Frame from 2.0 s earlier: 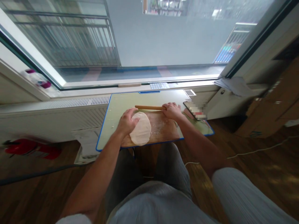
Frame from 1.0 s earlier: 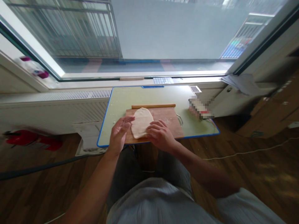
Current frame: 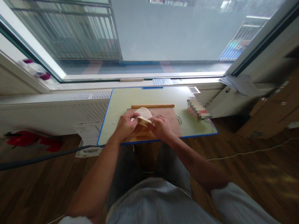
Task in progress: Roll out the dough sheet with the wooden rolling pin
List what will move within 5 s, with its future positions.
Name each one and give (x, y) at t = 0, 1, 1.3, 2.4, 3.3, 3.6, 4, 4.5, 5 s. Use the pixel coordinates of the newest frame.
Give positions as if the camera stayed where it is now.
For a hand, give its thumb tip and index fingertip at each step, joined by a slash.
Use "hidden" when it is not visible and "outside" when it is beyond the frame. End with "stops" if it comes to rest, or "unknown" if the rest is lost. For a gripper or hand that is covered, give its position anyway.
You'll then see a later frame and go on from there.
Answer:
flat dough sheet: (143, 117) (141, 115) (141, 115) (137, 112) (145, 121) (147, 121) (149, 122) (147, 126) (148, 125)
left hand: (141, 118)/(142, 117) (138, 110)/(136, 110) (140, 110)/(137, 109) (130, 107)/(131, 108) (142, 125)/(142, 123) (142, 123)/(144, 121) (144, 122)/(142, 122) (142, 133)/(139, 138) (144, 127)/(143, 122)
right hand: (147, 123)/(149, 125) (148, 117)/(146, 117) (144, 122)/(143, 119) (145, 112)/(141, 111) (146, 109)/(147, 110) (151, 109)/(147, 112) (154, 107)/(152, 112) (145, 108)/(148, 111) unknown

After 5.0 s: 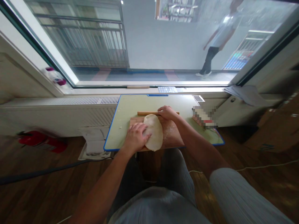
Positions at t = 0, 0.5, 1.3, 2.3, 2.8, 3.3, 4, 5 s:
wooden rolling pin: (160, 111) (161, 108) (166, 112) (153, 121) (154, 125) (154, 128) (153, 120) (154, 130)
left hand: (150, 133)/(148, 128) (152, 128)/(149, 120) (147, 112)/(148, 110) (142, 115)/(141, 113) (143, 121)/(142, 119) (143, 124)/(142, 120) (142, 114)/(142, 113) (143, 130)/(142, 122)

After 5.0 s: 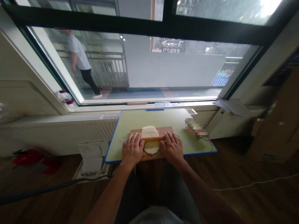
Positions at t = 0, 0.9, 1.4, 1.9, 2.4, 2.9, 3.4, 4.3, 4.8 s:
wooden rolling pin: (152, 139) (151, 132) (151, 134) (153, 141) (152, 143) (152, 142) (152, 146) (153, 152) (151, 143)
left hand: (142, 141)/(141, 133) (142, 126)/(141, 124) (142, 130)/(142, 128) (142, 145)/(141, 137) (141, 136)/(141, 133) (141, 134)/(141, 130) (141, 144)/(141, 137) (141, 156)/(140, 145) (141, 137)/(140, 132)
right hand: (163, 141)/(164, 133) (159, 126)/(160, 126) (160, 130)/(161, 129) (163, 149)/(166, 138) (163, 136)/(164, 134) (162, 134)/(163, 130) (163, 144)/(165, 137) (166, 157)/(168, 145) (160, 136)/(163, 132)

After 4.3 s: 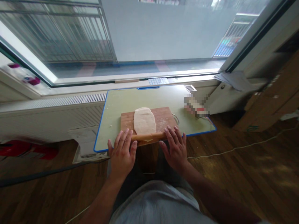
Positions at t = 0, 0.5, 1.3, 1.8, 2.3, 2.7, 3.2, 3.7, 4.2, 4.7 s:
wooden rolling pin: (148, 137) (146, 126) (144, 122) (146, 131) (147, 138) (147, 136) (146, 130) (145, 125) (146, 126) (146, 123)
left hand: (135, 142)/(133, 131) (134, 122)/(132, 116) (133, 114)/(132, 110) (135, 132)/(133, 123) (133, 143)/(134, 135) (137, 139)/(135, 129) (136, 126)/(134, 119) (134, 118)/(133, 113) (137, 123)/(135, 118) (138, 122)/(136, 115)
right hand: (162, 141)/(164, 129) (155, 119)/(158, 113) (153, 111)/(156, 107) (158, 130)/(160, 122) (163, 138)/(162, 134) (160, 136)/(160, 127) (156, 124)/(157, 118) (154, 115)/(156, 111) (156, 130)/(155, 121) (154, 120)/(154, 113)

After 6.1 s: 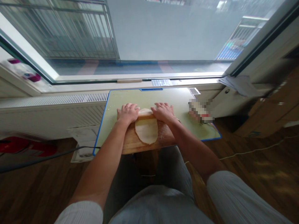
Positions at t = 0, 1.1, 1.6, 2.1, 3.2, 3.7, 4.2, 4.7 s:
wooden rolling pin: (146, 117) (149, 129) (148, 128) (147, 122) (148, 126) (149, 132) (148, 127) (147, 119)
left hand: (138, 108)/(137, 106) (139, 133)/(137, 121) (140, 129)/(137, 119) (140, 115)/(137, 111) (140, 125)/(137, 117) (139, 139)/(137, 127) (140, 129)/(137, 119) (139, 112)/(138, 108)
right hand: (152, 107)/(154, 104) (158, 134)/(161, 122) (156, 131)/(161, 119) (153, 116)/(156, 111) (157, 125)/(160, 116) (158, 141)/(162, 127) (157, 129)/(160, 119) (153, 111)/(156, 107)

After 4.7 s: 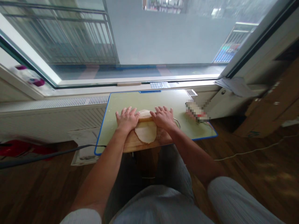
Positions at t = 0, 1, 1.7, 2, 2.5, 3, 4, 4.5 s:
wooden rolling pin: (146, 119) (147, 134) (148, 133) (149, 138) (149, 142) (148, 134) (147, 132) (147, 128)
left hand: (139, 113)/(137, 109) (138, 143)/(137, 132) (136, 127)/(136, 122) (137, 136)/(136, 128) (137, 147)/(135, 137) (137, 131)/(136, 123) (137, 132)/(136, 122) (139, 129)/(138, 120)
right hand: (151, 112)/(155, 108) (159, 143)/(161, 130) (160, 127)/(161, 122) (163, 137)/(163, 128) (165, 146)/(165, 136) (160, 129)/(162, 123) (159, 130)/(160, 122) (156, 130)/(158, 120)

